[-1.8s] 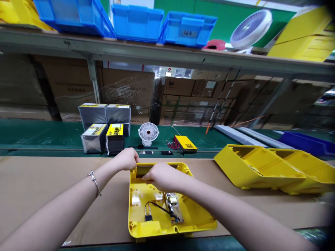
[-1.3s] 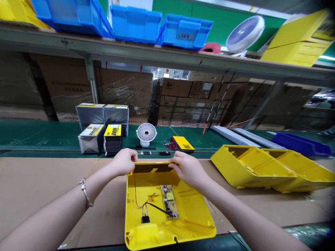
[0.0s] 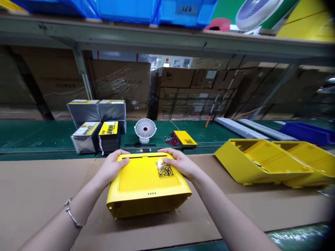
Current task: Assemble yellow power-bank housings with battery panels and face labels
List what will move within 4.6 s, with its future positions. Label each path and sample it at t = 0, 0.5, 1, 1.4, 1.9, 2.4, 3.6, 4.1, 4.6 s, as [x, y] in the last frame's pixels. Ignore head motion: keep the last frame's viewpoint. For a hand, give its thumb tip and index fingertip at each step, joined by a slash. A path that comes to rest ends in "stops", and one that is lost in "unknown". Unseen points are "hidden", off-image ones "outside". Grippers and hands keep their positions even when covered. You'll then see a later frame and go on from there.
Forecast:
yellow housing with circuit board and QR panel: [148, 184] [148, 183] [147, 183] [147, 183] [147, 185] [133, 203] stops
yellow and black face label: [109, 128] [109, 128] [109, 128] [109, 127] [113, 114] [134, 236] [116, 176] [119, 173] [142, 196]
white backing paper with blue print: hidden hidden hidden hidden [110, 114] [129, 250] hidden hidden hidden
left hand: [132, 158]/[130, 156] [131, 155]/[130, 157] [130, 151]/[129, 152] [112, 144]/[107, 132] [87, 123]/[78, 119] [153, 199]/[150, 166] [84, 156]/[121, 142] [83, 151]/[129, 143] [111, 190]/[148, 156]
right hand: [163, 159]/[159, 152] [162, 156]/[159, 153] [158, 160]/[159, 153] [162, 154]/[160, 155] [162, 155]/[160, 155] [149, 194]/[146, 191] unknown

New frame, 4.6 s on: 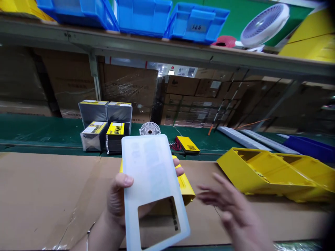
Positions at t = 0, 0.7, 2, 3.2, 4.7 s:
yellow and black face label: [153, 190] [161, 200] [158, 200] stops
left hand: [135, 177]/[163, 153] [164, 178]/[163, 169] [158, 174]/[159, 166] [159, 174]/[159, 166] [160, 185]/[160, 164]
right hand: [209, 218]/[203, 176] [169, 224]/[175, 191] [166, 223]/[175, 186] [165, 221]/[175, 185] [170, 221]/[175, 180]

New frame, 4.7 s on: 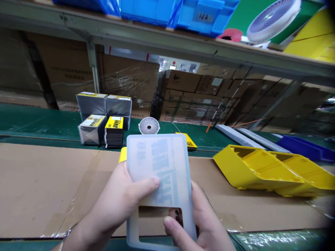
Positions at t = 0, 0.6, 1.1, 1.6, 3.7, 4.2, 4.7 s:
yellow and black face label: [160, 190] [158, 190] [159, 191] [162, 192] hidden [149, 172] [189, 156]
left hand: [161, 177]/[161, 157] [162, 169]/[164, 159] [165, 175]/[165, 162] [161, 164]/[163, 159] unknown
right hand: [169, 211]/[175, 173] [165, 213]/[172, 176] [167, 211]/[173, 174] [169, 218]/[175, 180] [171, 203]/[189, 160] [184, 195]/[167, 177] [193, 173]/[186, 157]

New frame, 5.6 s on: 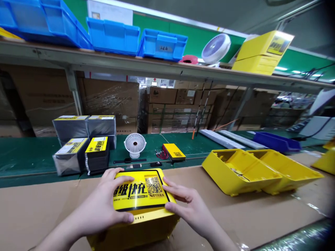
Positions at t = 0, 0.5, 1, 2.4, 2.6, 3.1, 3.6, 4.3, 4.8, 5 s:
yellow and black face label: [140, 190] [136, 193] [133, 194] [133, 195] [134, 195] [133, 195] [132, 192] [134, 190] [134, 196] [134, 194]
left hand: [133, 218]/[132, 181] [127, 215]/[128, 177] [114, 215]/[115, 179] [117, 227]/[115, 179] [117, 228]/[116, 180] [117, 228]/[116, 177] [128, 220]/[129, 177] [123, 216]/[128, 177] [130, 220]/[129, 184] [128, 217]/[129, 184]
right hand: [165, 206]/[162, 185] [165, 207]/[162, 175] [162, 198]/[156, 168] [138, 163]/[144, 170] [138, 163]/[145, 170] [136, 163]/[147, 169] [148, 166]/[155, 169] [157, 166]/[154, 157] [162, 207]/[157, 183] [162, 207]/[158, 184]

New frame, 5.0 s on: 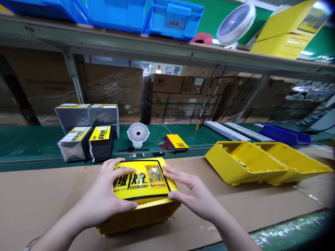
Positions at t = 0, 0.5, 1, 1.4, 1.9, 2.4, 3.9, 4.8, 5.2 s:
yellow housing with circuit board and QR panel: [137, 202] [137, 202] [137, 202] [137, 202] [137, 202] [132, 202] [139, 194] [219, 166] [249, 163]
open yellow housing shell: [243, 164] [243, 164] [243, 164] [243, 164] [243, 164] [243, 164] [243, 164] [243, 164] [288, 158]
open yellow housing shell: [291, 163] [291, 163] [291, 163] [291, 163] [291, 163] [291, 163] [291, 163] [291, 163] [331, 161]
left hand: [134, 201]/[134, 171] [141, 205]/[139, 169] [114, 199]/[116, 166] [140, 190]/[133, 161] [129, 191]/[124, 163] [110, 192]/[112, 164] unknown
right hand: [167, 193]/[163, 172] [170, 195]/[166, 176] [167, 186]/[158, 156] [137, 171]/[138, 156] [146, 180]/[147, 159] [165, 190]/[160, 160] [178, 191]/[174, 183] [210, 180]/[213, 168] [234, 156]/[253, 147]

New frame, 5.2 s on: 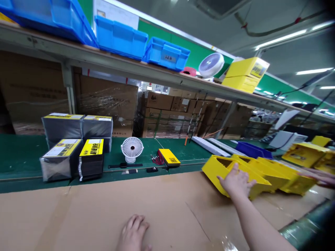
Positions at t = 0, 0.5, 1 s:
yellow housing with circuit board and QR panel: [233, 178] [226, 175] [226, 175]
open yellow housing shell: [262, 174] [241, 165] [241, 165]
left hand: [148, 248]/[149, 225] [148, 229]/[150, 222] [147, 227]/[150, 222]
right hand: [220, 173]/[235, 164] [166, 162]/[168, 158] [165, 162]/[168, 161]

